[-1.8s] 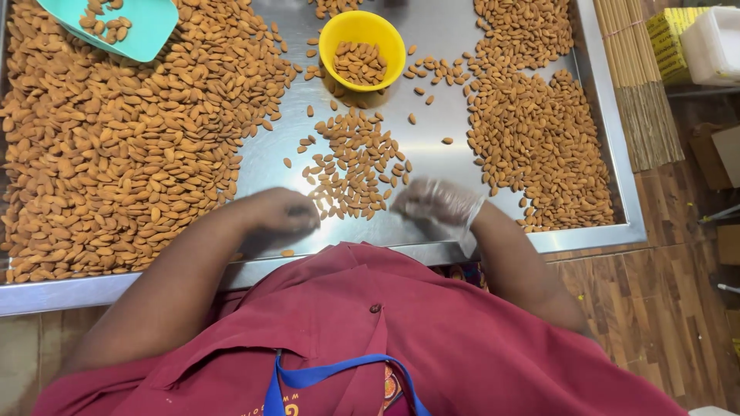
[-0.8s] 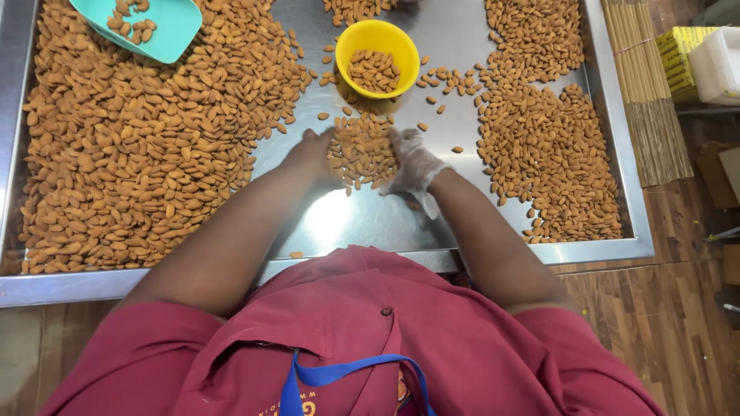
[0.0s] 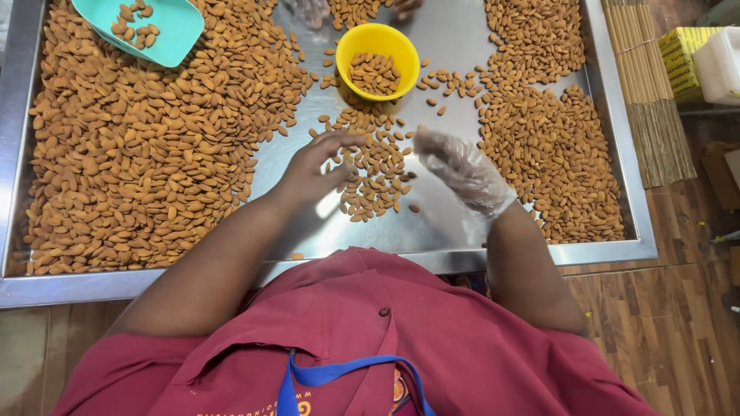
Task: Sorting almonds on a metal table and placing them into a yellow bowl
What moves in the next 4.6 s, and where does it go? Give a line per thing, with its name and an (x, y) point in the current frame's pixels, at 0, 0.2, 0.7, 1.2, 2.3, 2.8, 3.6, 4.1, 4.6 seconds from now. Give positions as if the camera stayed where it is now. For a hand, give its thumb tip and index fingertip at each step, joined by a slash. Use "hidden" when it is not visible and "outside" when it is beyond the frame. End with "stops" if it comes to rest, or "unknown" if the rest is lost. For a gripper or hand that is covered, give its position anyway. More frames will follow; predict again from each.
small batch of almonds: (372, 168) (370, 163) (369, 145) (363, 155) (366, 161) (368, 162) (359, 149) (399, 144) (367, 168)
left hand: (352, 168)/(361, 141) (343, 216)/(350, 213) (333, 175)/(335, 163) (353, 138)/(345, 108) (354, 240)/(356, 232) (349, 197)/(337, 151) (357, 126)/(361, 121) (351, 150)/(356, 129) (314, 139)/(316, 126)
right hand: (422, 166)/(415, 138) (420, 232)/(413, 228) (398, 165)/(399, 147) (364, 141)/(369, 110) (419, 177)/(415, 160) (408, 183)/(412, 165) (350, 139)/(349, 120) (431, 106)/(410, 104) (475, 124)/(436, 88)

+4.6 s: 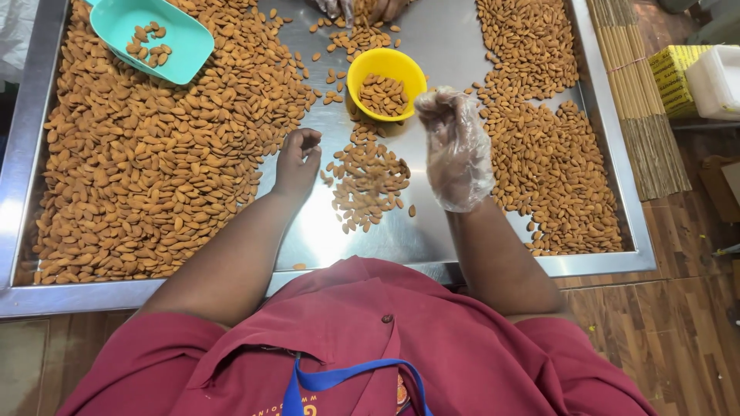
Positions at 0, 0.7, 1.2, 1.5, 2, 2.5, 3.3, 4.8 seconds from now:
left hand: (316, 151)/(319, 139) (351, 227)/(358, 227) (297, 156)/(298, 139) (295, 153)/(297, 139) (316, 171)/(316, 151) (350, 127)/(348, 105) (339, 228)/(338, 153) (321, 147)/(321, 133)
right hand: (471, 136)/(433, 103) (378, 241)/(370, 233) (484, 188)/(471, 160) (452, 152)/(445, 145) (400, 176)/(404, 160) (362, 144)/(365, 127) (397, 176)/(401, 163) (422, 101)/(418, 81)

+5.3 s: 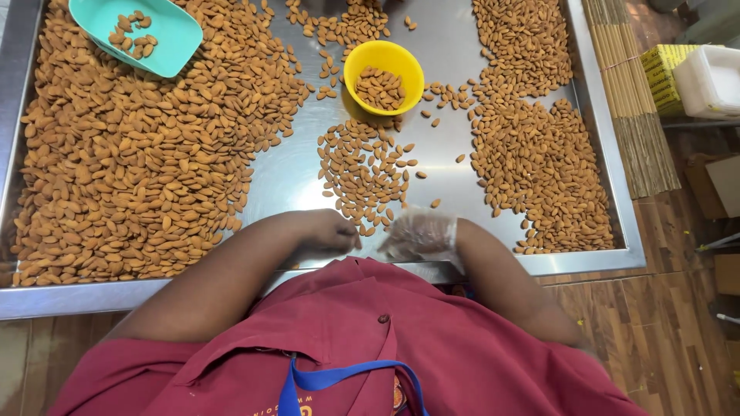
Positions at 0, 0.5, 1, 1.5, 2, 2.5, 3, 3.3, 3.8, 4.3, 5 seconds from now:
small batch of almonds: (364, 171) (361, 160) (373, 151) (366, 161) (366, 161) (366, 161) (366, 161) (366, 161) (366, 161) (364, 163) (367, 168)
left hand: (351, 244)/(352, 245) (345, 207)/(334, 148) (357, 168)/(373, 125) (331, 250)/(343, 254) (315, 163)/(327, 153) (345, 152)/(350, 149) (358, 152)/(363, 146) (314, 114)/(323, 107) (287, 121)/(269, 93) (355, 147)/(356, 120) (363, 206)/(358, 152)
right hand: (393, 250)/(384, 253) (370, 211)/(386, 149) (391, 170)/(391, 119) (400, 260)/(391, 260) (407, 162)/(408, 157) (408, 156)/(403, 156) (406, 158)/(402, 159) (403, 162)/(401, 162) (417, 161)/(418, 153) (367, 156)/(378, 124) (364, 200)/(367, 155)

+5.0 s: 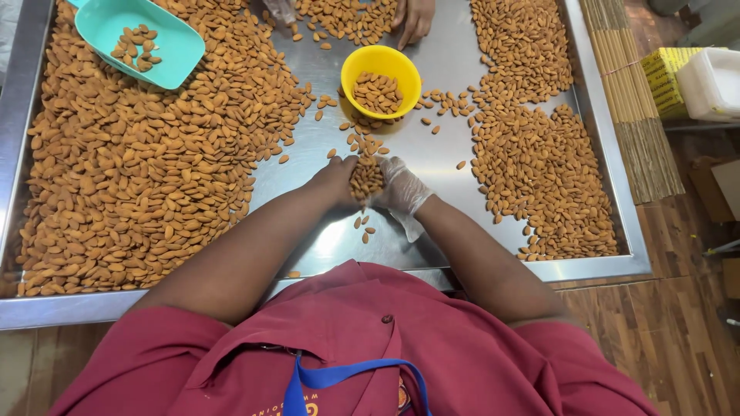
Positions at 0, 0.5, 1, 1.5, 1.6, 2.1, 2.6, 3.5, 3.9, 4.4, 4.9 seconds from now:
small batch of almonds: (367, 176) (377, 174) (375, 172) (373, 169) (373, 169) (374, 169) (369, 161) (359, 173) (364, 180) (366, 170) (359, 170)
left hand: (363, 214)/(358, 160) (359, 166)/(378, 136) (357, 233)/(370, 234) (311, 171)/(318, 157) (309, 170)/(317, 156) (335, 186)/(319, 150) (367, 179)/(368, 152) (344, 139)/(341, 112) (344, 154)/(360, 127) (339, 164)/(335, 126) (348, 206)/(347, 142)
right hand: (365, 207)/(368, 163) (414, 169)/(408, 132) (420, 263)/(390, 234) (387, 254)/(377, 253) (366, 251)/(370, 254) (397, 204)/(417, 161) (375, 187)/(372, 151) (374, 143)/(374, 123) (388, 136)/(379, 138) (407, 170)/(410, 139) (365, 151)/(349, 163)

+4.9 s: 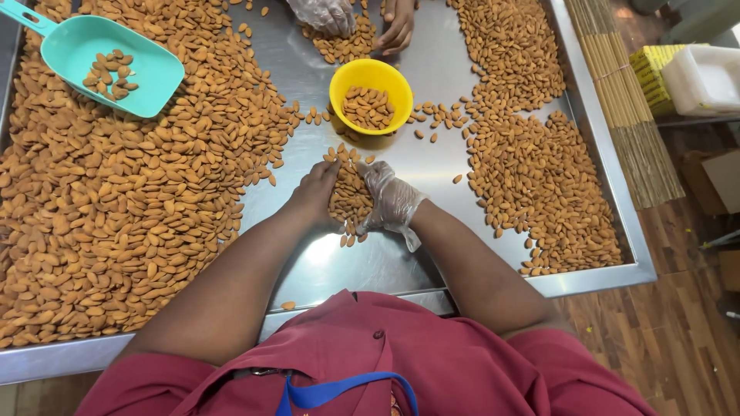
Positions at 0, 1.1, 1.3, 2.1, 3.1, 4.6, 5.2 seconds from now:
small batch of almonds: (350, 192) (353, 191) (365, 181) (357, 194) (356, 209) (366, 204) (366, 204)
left hand: (341, 230)/(337, 163) (346, 212)/(347, 166) (361, 213)/(367, 162) (307, 168)/(311, 139) (313, 235)/(316, 171) (326, 185)/(344, 183) (318, 178)/(339, 172)
right hand: (355, 173)/(340, 185) (343, 221)/(344, 167) (362, 210)/(357, 165) (432, 143)/(427, 127) (397, 193)/(401, 166) (406, 157)/(399, 144) (411, 154)/(402, 144)

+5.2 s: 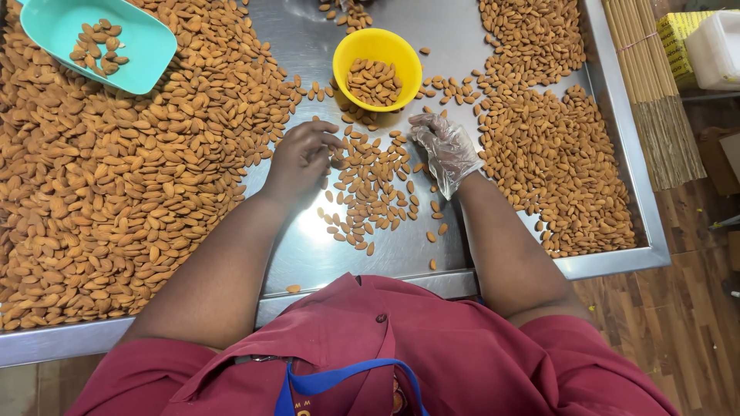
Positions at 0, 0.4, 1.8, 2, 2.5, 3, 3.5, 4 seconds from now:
small batch of almonds: (372, 185) (365, 188) (368, 188) (368, 188) (368, 170) (371, 160) (368, 159) (360, 177)
left hand: (322, 157)/(344, 151) (349, 156)/(341, 133) (338, 163)/(359, 156) (337, 165)/(355, 158) (352, 226)/(359, 225) (314, 151)/(313, 135) (317, 194)/(305, 144) (354, 196)/(354, 166)
right hand: (420, 132)/(410, 120) (371, 157)/(359, 143) (412, 143)/(404, 127) (402, 157)/(392, 144) (373, 236)/(358, 233) (416, 150)/(411, 137) (405, 201)/(406, 141) (357, 205)/(350, 166)

